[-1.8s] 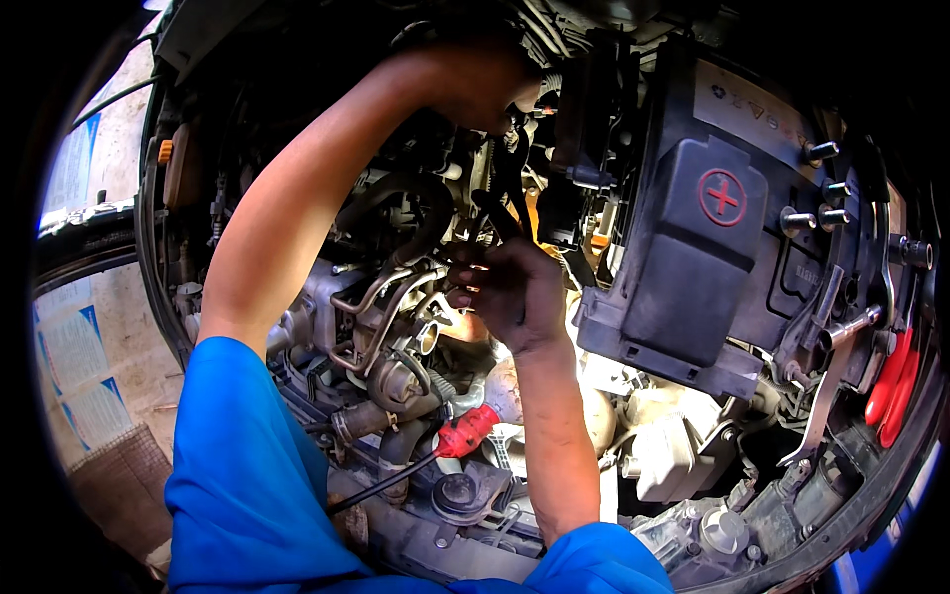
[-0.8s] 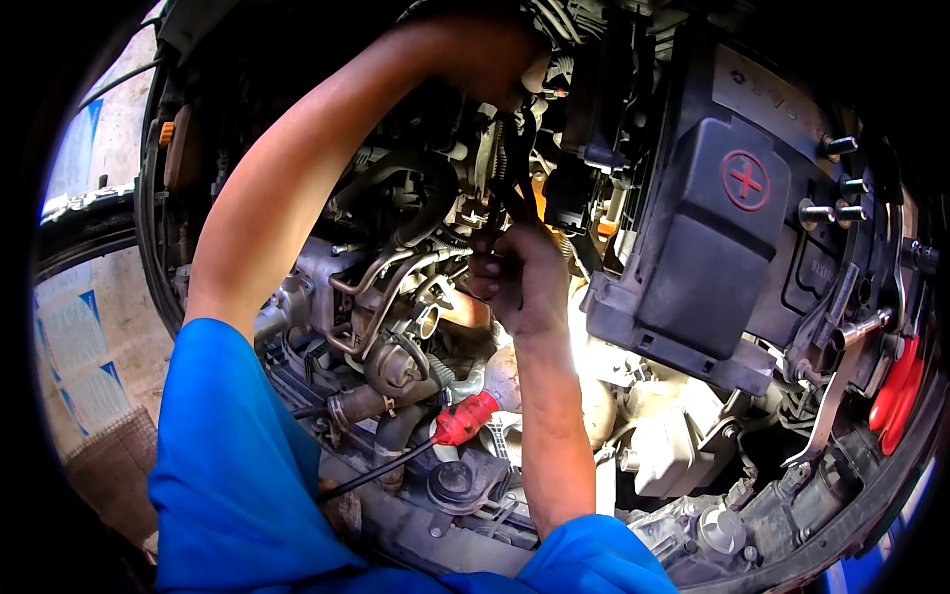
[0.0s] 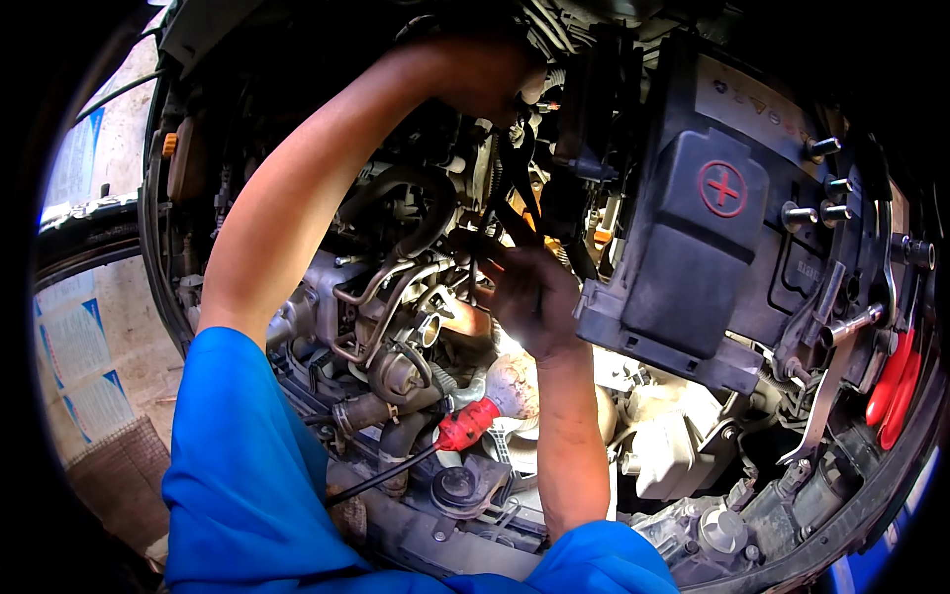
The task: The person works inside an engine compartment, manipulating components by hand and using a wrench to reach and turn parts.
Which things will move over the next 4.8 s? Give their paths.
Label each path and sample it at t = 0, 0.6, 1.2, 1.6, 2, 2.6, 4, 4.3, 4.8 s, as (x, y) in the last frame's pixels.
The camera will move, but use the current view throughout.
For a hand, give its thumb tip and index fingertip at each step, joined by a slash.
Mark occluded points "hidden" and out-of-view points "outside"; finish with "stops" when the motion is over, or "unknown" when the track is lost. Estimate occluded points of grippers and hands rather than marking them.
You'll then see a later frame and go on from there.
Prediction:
left hand: (509, 96)/(527, 76) (512, 109)/(524, 85) (505, 117)/(520, 98) (518, 100)/(535, 68) (511, 111)/(519, 85) (504, 116)/(519, 96) (507, 103)/(521, 87) (507, 114)/(519, 99) (513, 103)/(514, 96)
right hand: (520, 253)/(500, 237) (501, 233)/(487, 217) (495, 231)/(466, 234) (492, 249)/(488, 255) (499, 251)/(503, 260) (502, 255)/(502, 262) (502, 262)/(506, 256) (499, 267)/(501, 256) (508, 263)/(515, 262)

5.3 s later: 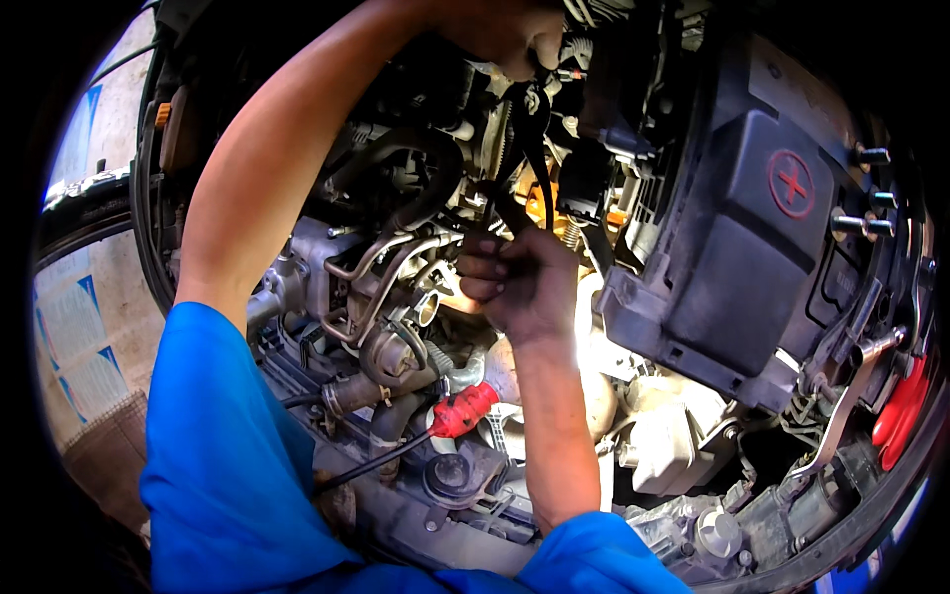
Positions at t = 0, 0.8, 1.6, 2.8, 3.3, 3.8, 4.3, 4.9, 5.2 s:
black long-handled pliers: (531, 143) (544, 181) (516, 146) (513, 136) (520, 136) (512, 137) (520, 137) (530, 137) (528, 141)
flanged metal throttle body: hidden (514, 55) (504, 43) (516, 22) (501, 35) (483, 32) (493, 32) (501, 31) (501, 29)
left hand: (524, 77)/(533, 73) (520, 62)/(518, 57) outside outside outside outside outside (526, 2)/outside outside
right hand: (511, 248)/(507, 232) (525, 252)/(512, 210) (486, 243)/(466, 215) (515, 194)/(487, 183) (521, 194)/(500, 169) (519, 181)/(494, 169) (497, 181)/(471, 183) (510, 189)/(487, 192) (500, 189)/(473, 177)

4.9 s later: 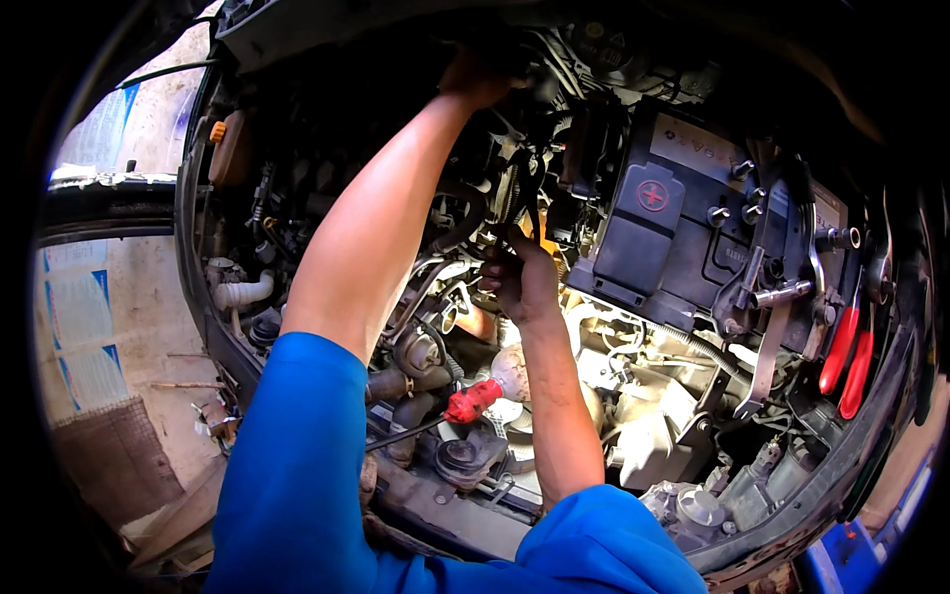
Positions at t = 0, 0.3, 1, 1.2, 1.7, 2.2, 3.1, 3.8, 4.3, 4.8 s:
left hand: (527, 84)/(511, 37) (532, 81)/(528, 40) (529, 80)/(513, 37) (524, 75)/(508, 38) (529, 78)/(507, 29) (536, 72)/(508, 35) (516, 61)/(491, 29) (553, 60)/(539, 36) (545, 54)/(543, 42) (542, 47)/(533, 34)
right hand: (512, 228)/(495, 231) (505, 227)/(486, 219) (510, 228)/(493, 228) (503, 232)/(486, 228) (506, 241)/(504, 248) (516, 241)/(498, 234) (519, 236)/(499, 237) (524, 248)/(501, 238) (505, 254)/(493, 232) (503, 247)/(489, 232)

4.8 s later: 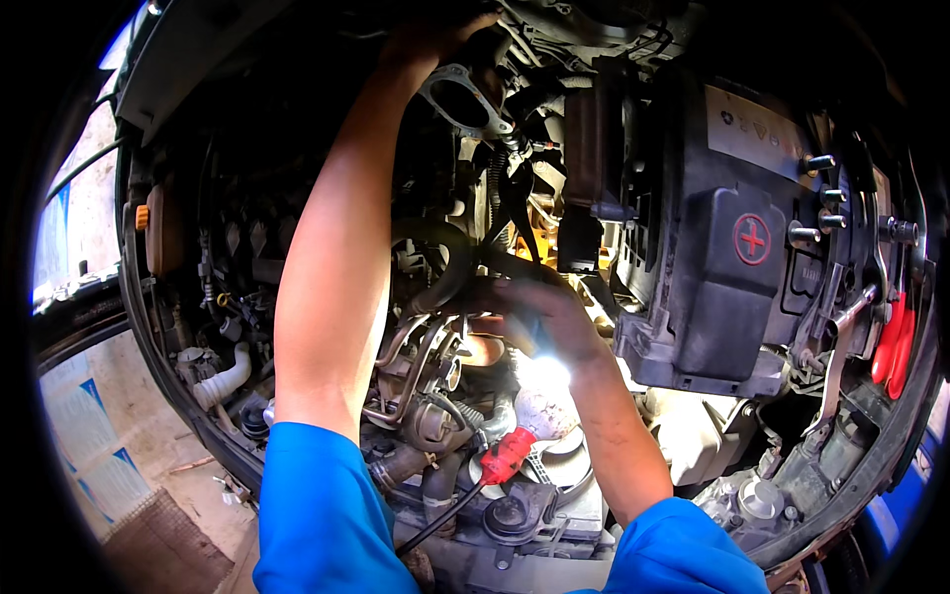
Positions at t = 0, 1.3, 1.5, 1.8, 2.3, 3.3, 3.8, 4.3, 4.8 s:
flanged metal throttle body: (466, 92) (479, 82) (477, 85) (477, 84) (503, 113) (499, 79) (489, 60) (499, 67) (503, 65)
left hand: (491, 13)/(473, 1) (509, 18)/outside (502, 17)/outside (514, 22)/outside (542, 43)/outside (524, 95)/(478, 19) (516, 49)/(485, 41) (526, 42)/(469, 7) (530, 41)/(476, 15)
right hand: (503, 282)/(479, 264) (515, 290)/(503, 295) (512, 259)/(477, 249) (513, 258)/(486, 259) (510, 265)/(485, 267) (504, 271)/(468, 260) (513, 313)/(492, 301) (519, 292)/(476, 253) (516, 294)/(467, 255)

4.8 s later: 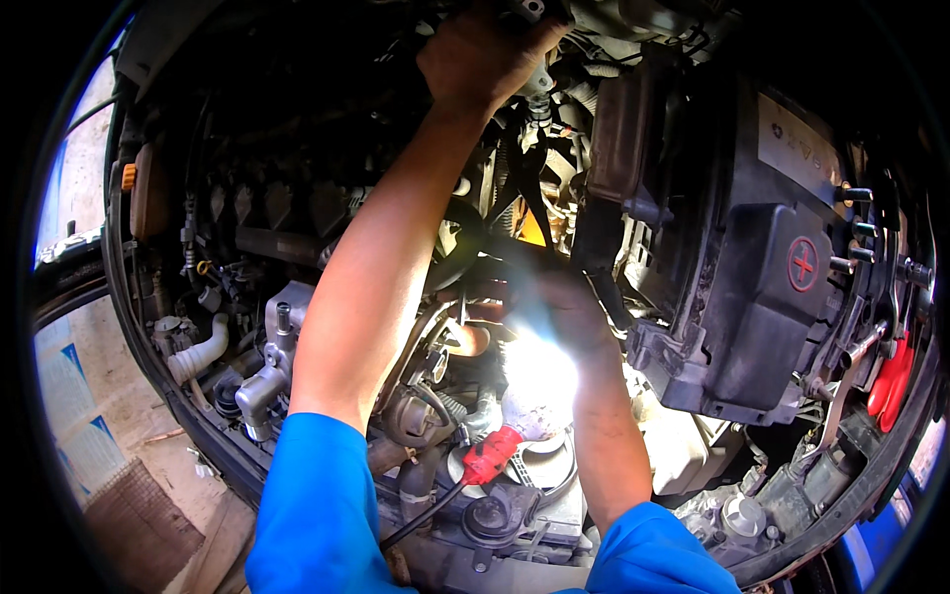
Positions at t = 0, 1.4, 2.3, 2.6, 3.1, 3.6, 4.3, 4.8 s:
flanged metal throttle body: (528, 42) (534, 39) (529, 43) (534, 43) (525, 49) (529, 57) (530, 75) (530, 82)
left hand: (561, 20)/outside (568, 9)/outside (554, 5)/outside outside outside/(513, 35) outside/(508, 13) (563, 20)/outside (562, 10)/outside
right hand: (518, 286)/(467, 239) (533, 315)/(505, 254) (503, 297)/(494, 261) (508, 306)/(499, 277) (518, 263)/(482, 235) (542, 236)/(495, 213) (520, 268)/(504, 266) (522, 264)/(508, 269)

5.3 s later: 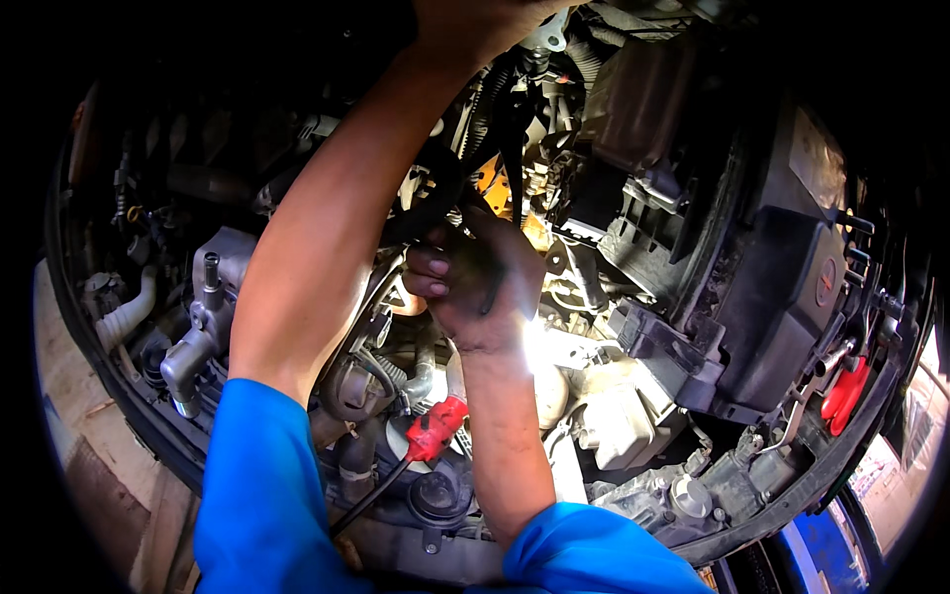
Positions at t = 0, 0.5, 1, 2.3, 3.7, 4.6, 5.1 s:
black long-handled pliers: (505, 137) (518, 137) (527, 136) (515, 134) (514, 131) (518, 138) (521, 145)
right hand: (489, 214)/(469, 213) (533, 207)/(482, 185) (479, 266)/(470, 236) (525, 209)/(467, 179) (525, 198)/(454, 202) (519, 210)/(464, 220) (522, 212)/(480, 230)

